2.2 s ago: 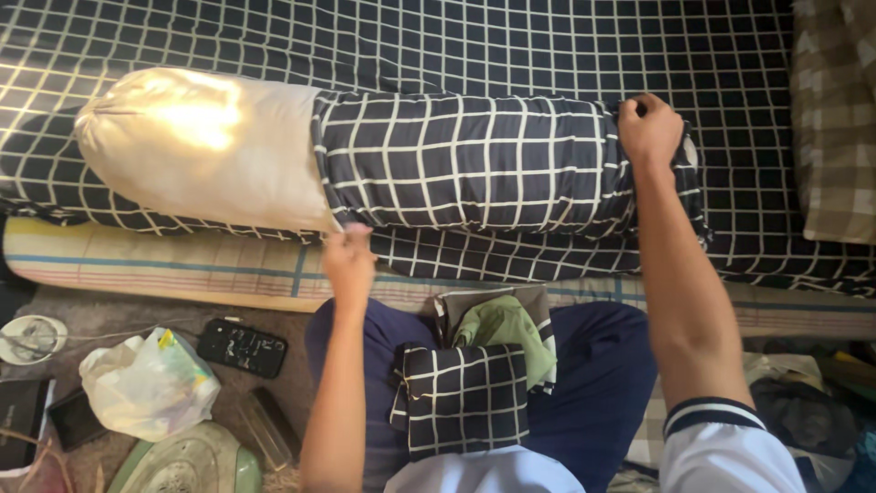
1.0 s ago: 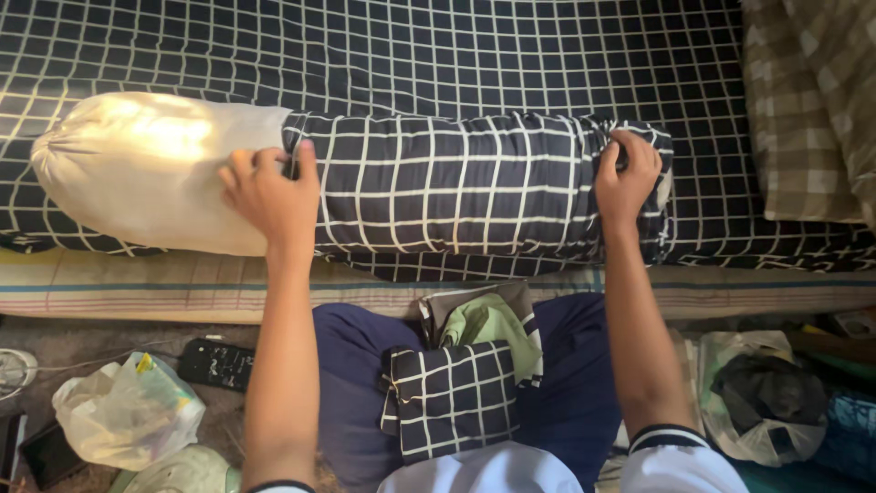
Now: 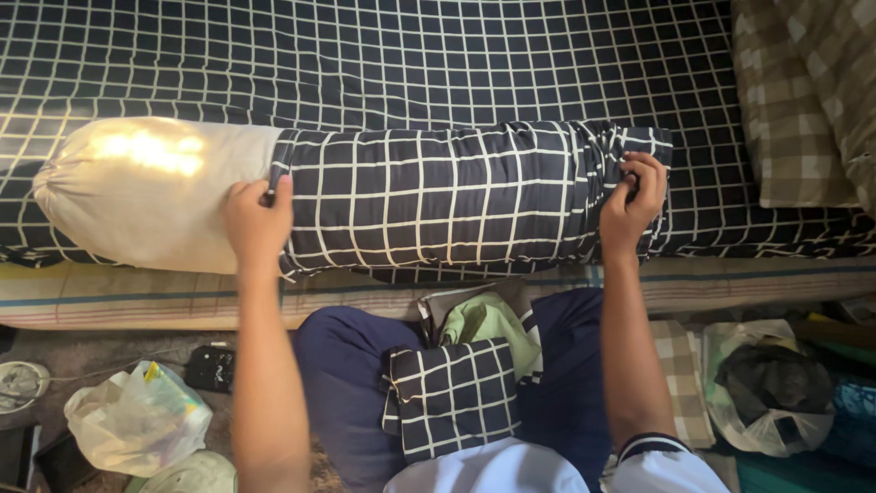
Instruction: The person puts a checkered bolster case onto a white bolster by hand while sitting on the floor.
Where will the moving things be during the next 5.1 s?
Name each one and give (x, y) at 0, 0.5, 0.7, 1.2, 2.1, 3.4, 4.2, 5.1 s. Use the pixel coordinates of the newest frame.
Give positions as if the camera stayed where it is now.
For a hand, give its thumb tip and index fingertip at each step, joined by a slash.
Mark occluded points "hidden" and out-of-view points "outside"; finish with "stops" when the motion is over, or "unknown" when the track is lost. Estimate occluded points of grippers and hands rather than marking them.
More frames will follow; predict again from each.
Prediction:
white bolster: (162, 194) (166, 197) (155, 198) (164, 189) (177, 182) (190, 201) (189, 193) (184, 201)
black checkered bolster case: (465, 196) (463, 199) (449, 197) (433, 189) (423, 186) (441, 208) (423, 198) (421, 201)
left hand: (281, 180)/(272, 192) (279, 186)/(260, 187) (457, 199)/(441, 205) (519, 173)/(504, 180) (538, 167)/(517, 165) (540, 189)/(536, 163) (507, 191)/(499, 189) (503, 225)/(493, 229)
right hand: (630, 181)/(623, 168) (620, 177)/(619, 170) (612, 174)/(616, 161) (600, 153)/(598, 132) (595, 156)/(599, 131) (613, 213)/(620, 183) (595, 160)/(596, 136) (593, 161)/(594, 136)

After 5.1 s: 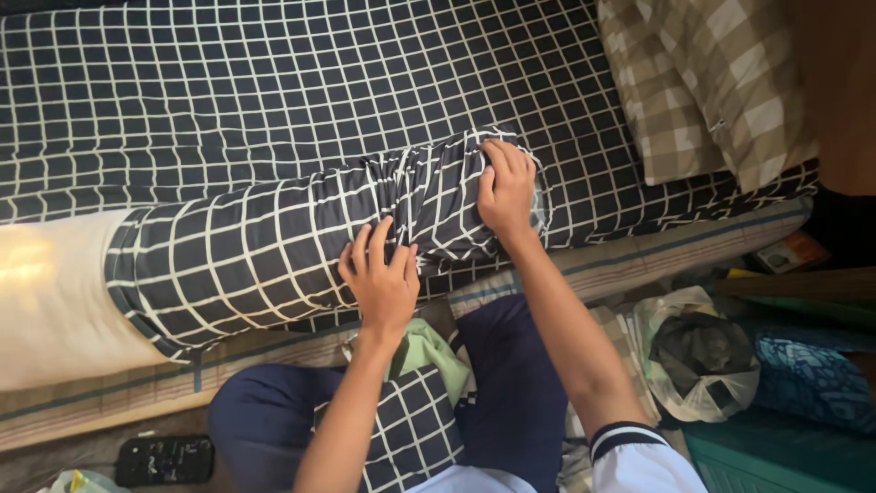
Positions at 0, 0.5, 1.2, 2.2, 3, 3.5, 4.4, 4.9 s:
white bolster: (44, 301) (41, 295) (45, 290) (28, 290) (13, 297) (15, 304) (10, 309) (23, 341)
black checkered bolster case: (326, 241) (320, 237) (321, 229) (326, 222) (325, 224) (337, 223) (353, 231) (362, 264)
left hand: (413, 248)/(404, 254) (413, 208)/(381, 209) (439, 209)/(414, 211) (385, 220)/(376, 222) (355, 236)/(349, 241) (327, 250)/(295, 255) (310, 255)/(286, 247) (316, 230)/(290, 236)
right hand: (489, 168)/(484, 145) (491, 169)/(485, 147) (491, 162)/(487, 140) (496, 155)/(493, 135) (491, 148)/(483, 130) (496, 147)/(490, 130) (467, 218)/(471, 186) (480, 191)/(511, 169)

